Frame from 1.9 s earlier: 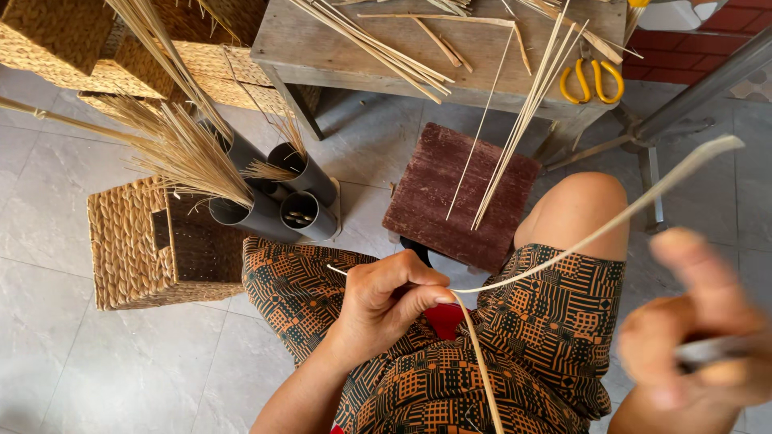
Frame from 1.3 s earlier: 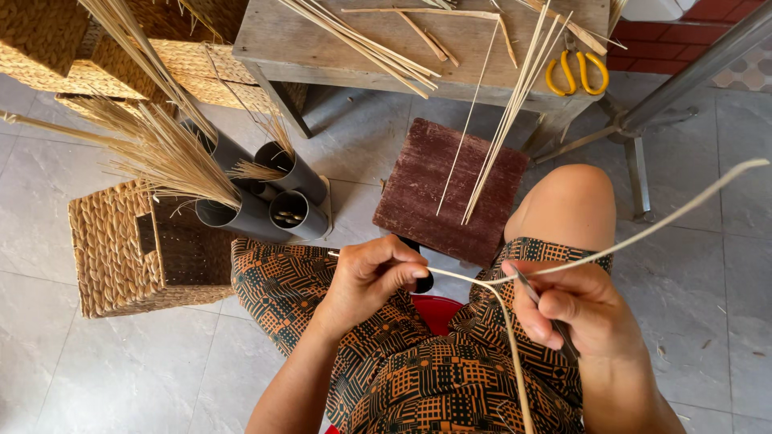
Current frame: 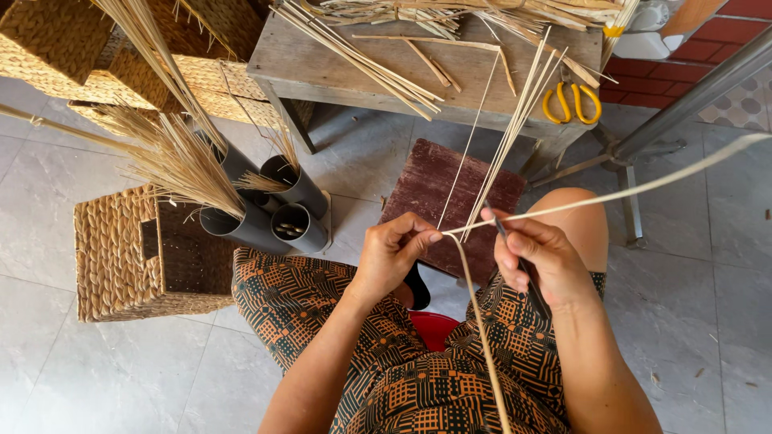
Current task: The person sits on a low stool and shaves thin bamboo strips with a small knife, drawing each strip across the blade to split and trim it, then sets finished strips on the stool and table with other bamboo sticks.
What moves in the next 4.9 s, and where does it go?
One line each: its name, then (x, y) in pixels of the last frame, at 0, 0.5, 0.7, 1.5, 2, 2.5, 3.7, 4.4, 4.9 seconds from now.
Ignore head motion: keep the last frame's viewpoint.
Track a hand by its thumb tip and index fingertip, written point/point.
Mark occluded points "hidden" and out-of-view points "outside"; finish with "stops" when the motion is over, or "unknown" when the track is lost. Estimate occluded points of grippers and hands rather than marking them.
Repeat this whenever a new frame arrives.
small black-handled knife: (521, 265) (493, 267) (499, 265) (499, 252) (496, 252) (492, 241) (474, 256) (469, 270) (463, 271)
long bamboo strip: (464, 229) (470, 221) (470, 219) (472, 204) (491, 195) (511, 178) (521, 173) (471, 128) (414, 127)
left hand: (437, 235)/(431, 235) (451, 229)/(447, 228) (432, 231)/(430, 232) (444, 219)/(439, 221) (429, 223)/(425, 229) (434, 217)/(430, 224) (431, 224)/(429, 217) (431, 221)/(433, 219) (413, 208)/(416, 201)
right hand: (514, 239)/(490, 216) (478, 242)/(456, 221) (484, 237)/(463, 220) (485, 227)/(464, 204) (477, 225)/(457, 210) (479, 212)/(464, 199) (455, 231)/(439, 218) (443, 242)/(430, 231) (440, 240)/(428, 223)

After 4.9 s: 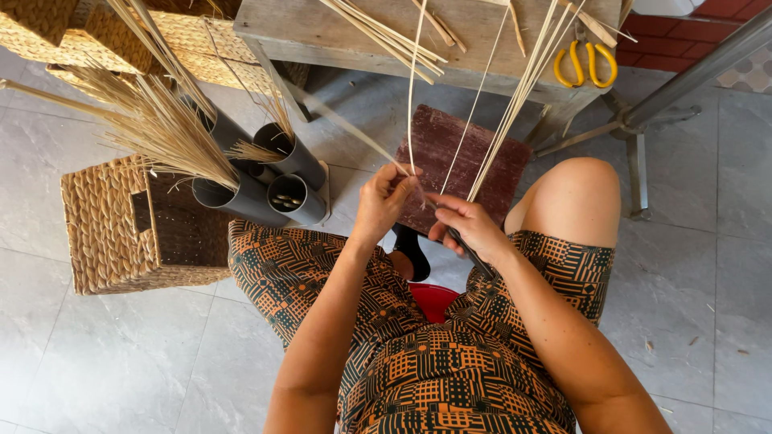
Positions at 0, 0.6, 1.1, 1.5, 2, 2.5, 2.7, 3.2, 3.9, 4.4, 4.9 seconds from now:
small black-handled knife: (463, 244) (465, 229) (467, 212) (474, 216) (489, 221) (487, 243) (506, 214) (591, 127) (627, 150) (622, 142) (626, 141)
long bamboo strip: (413, 90) (312, 178) (353, 252) (357, 271) (363, 274) (374, 277) (417, 244) (516, 146) (514, 187) (510, 183) (503, 137)
split bamboo strip: hidden hidden hidden hidden hidden hidden hidden hidden (459, 89) (468, 76) (463, 96)
left hand: (411, 179)/(414, 172) (420, 174)/(420, 155) (434, 217)/(444, 195) (429, 231)/(431, 220) (432, 237)/(436, 229) (446, 229)/(442, 226) (447, 232)/(447, 226) (412, 224)/(417, 222) (438, 132)/(441, 130) (459, 109)/(461, 107) (452, 117)/(438, 97)
right hand: (439, 212)/(428, 194) (448, 202)/(444, 171) (463, 220)/(467, 174) (468, 223)/(472, 180) (489, 206)/(487, 177) (470, 216)/(460, 202) (483, 191)/(480, 191) (596, 83)/(599, 75) (675, 105)/(662, 103) (659, 96)/(651, 94) (664, 95)/(657, 97)

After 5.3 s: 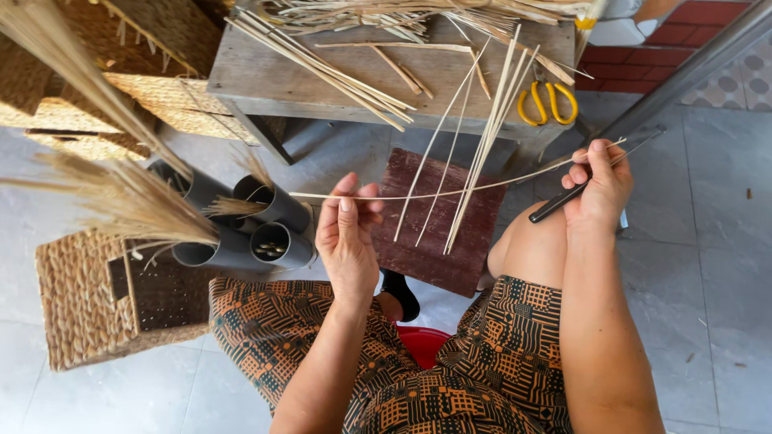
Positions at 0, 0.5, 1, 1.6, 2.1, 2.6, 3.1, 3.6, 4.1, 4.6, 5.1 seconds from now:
small black-handled knife: (581, 184) (538, 251) (577, 279) (437, 388) (434, 385) (435, 387) (436, 385) (435, 378) (435, 386) (414, 355) (436, 324)
long bamboo strip: (458, 193) (386, 340) (331, 365) (395, 340) (391, 329) (393, 321) (399, 309) (405, 304) (391, 301) (335, 345) (260, 356)
left hand: (344, 198)/(350, 175) (259, 351)/(224, 305) (326, 359)/(315, 313) (395, 340)/(392, 300) (393, 339)/(392, 298) (391, 337)/(391, 301) (385, 334)/(392, 300) (392, 326)/(395, 308) (391, 321)/(378, 307) (276, 416)/(260, 406) outside
right hand: (599, 141)/(598, 147) (573, 207)/(557, 174) (614, 230)/(610, 203) (426, 349)/(405, 302) (419, 343)/(407, 303) (419, 344)/(407, 304) (416, 336)/(410, 304) (411, 330)/(404, 300) (399, 328)/(390, 303) (371, 317)/(367, 299) (392, 276)/(390, 261)

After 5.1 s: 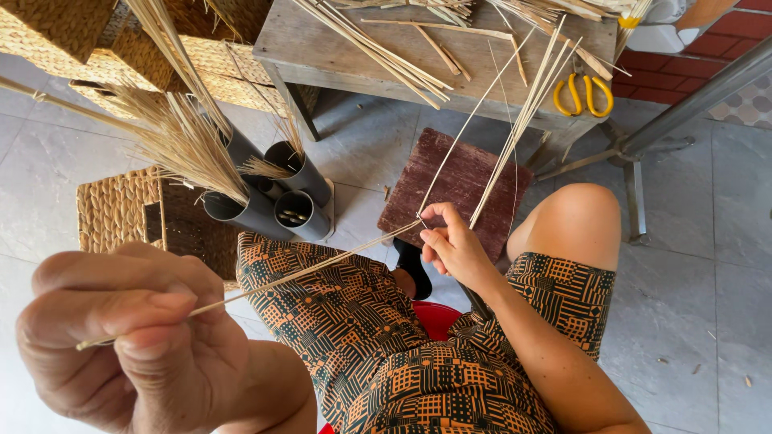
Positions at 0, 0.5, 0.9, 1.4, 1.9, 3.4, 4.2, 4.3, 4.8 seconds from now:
small black-handled knife: (463, 283) (482, 271) (529, 211) (524, 206) (515, 227) (478, 197) (507, 203) (506, 203) (514, 205)
long bamboo strip: (314, 268) (319, 181) (477, 123) (466, 117) (466, 121) (467, 108) (471, 105) (471, 104) (467, 129)
very thin bamboo sliver: (511, 125) (511, 125) (511, 125) (511, 125) (507, 113) (478, 126) (484, 101) (470, 141) (470, 141)
left hand: (140, 338)/(159, 311) (94, 310)/(128, 271) (470, 217)/(482, 204) (447, 205)/(466, 194) (451, 174)/(435, 153) (459, 170)/(452, 162) (487, 176)/(480, 153) (485, 171)/(479, 150) (503, 172)/(495, 161)
right hand: (425, 234)/(424, 220) (461, 213)/(459, 206) (521, 167)/(506, 168) (513, 166)/(511, 158) (514, 169)/(528, 164) (465, 160)/(465, 151) (502, 155)/(511, 158) (498, 155)/(501, 163) (506, 158)/(505, 165)

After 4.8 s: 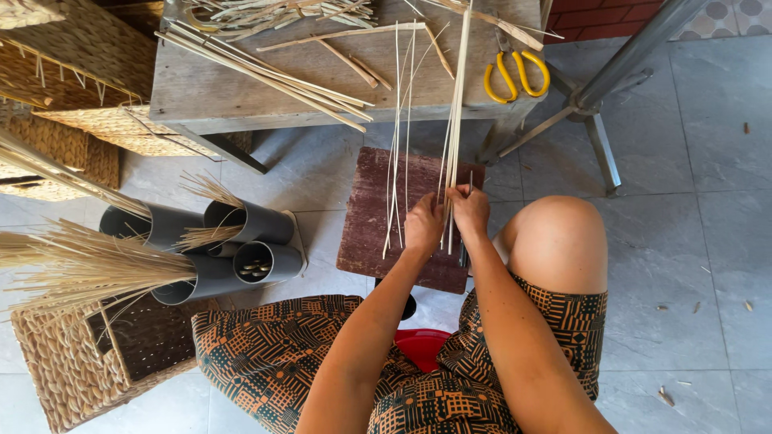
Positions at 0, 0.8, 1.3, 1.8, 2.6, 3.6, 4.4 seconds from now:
small black-handled knife: (466, 227) (471, 226) (453, 301) (440, 306) (474, 349) outside outside
pale bamboo strip: (450, 135) (395, 153) (290, 214) (270, 277) (312, 390) (305, 379) (315, 370)
left hand: (444, 196)/(434, 184) (429, 238)/(426, 231) (316, 275)/(312, 266) (188, 331)/(170, 317) (407, 390)/(413, 359) outside outside
right hand: (445, 178)/(447, 184) (453, 184)/(445, 186) (420, 304)/(417, 305) (412, 312)/(412, 315) (435, 350)/(431, 342) outside/(395, 419) outside

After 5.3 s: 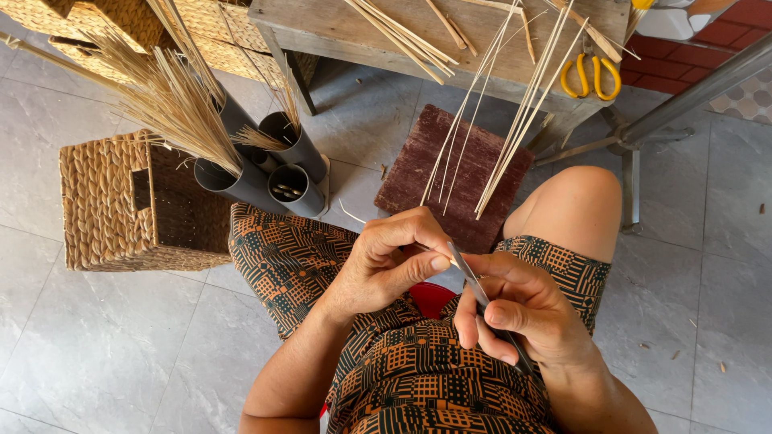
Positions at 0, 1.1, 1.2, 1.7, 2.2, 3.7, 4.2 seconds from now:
small black-handled knife: (487, 306) (485, 301) (489, 299) (474, 288) (474, 291) (601, 164) (646, 149)
pale bamboo strip: (380, 229) (377, 243) (377, 244) (384, 248) (390, 230) (588, 167) (599, 177)
left hand: (446, 262)/(449, 257) (450, 273)/(452, 263) (450, 269)/(450, 262) (455, 265)/(450, 259) (444, 266)/(441, 253) (411, 318)/(385, 321) (391, 324)/(366, 324)
right hand: (499, 306)/(462, 256) (500, 299)/(478, 268) (501, 298)/(476, 262) (487, 286)/(467, 258) (475, 289)/(463, 267) (585, 177)/(614, 149) (626, 164)/(656, 136)

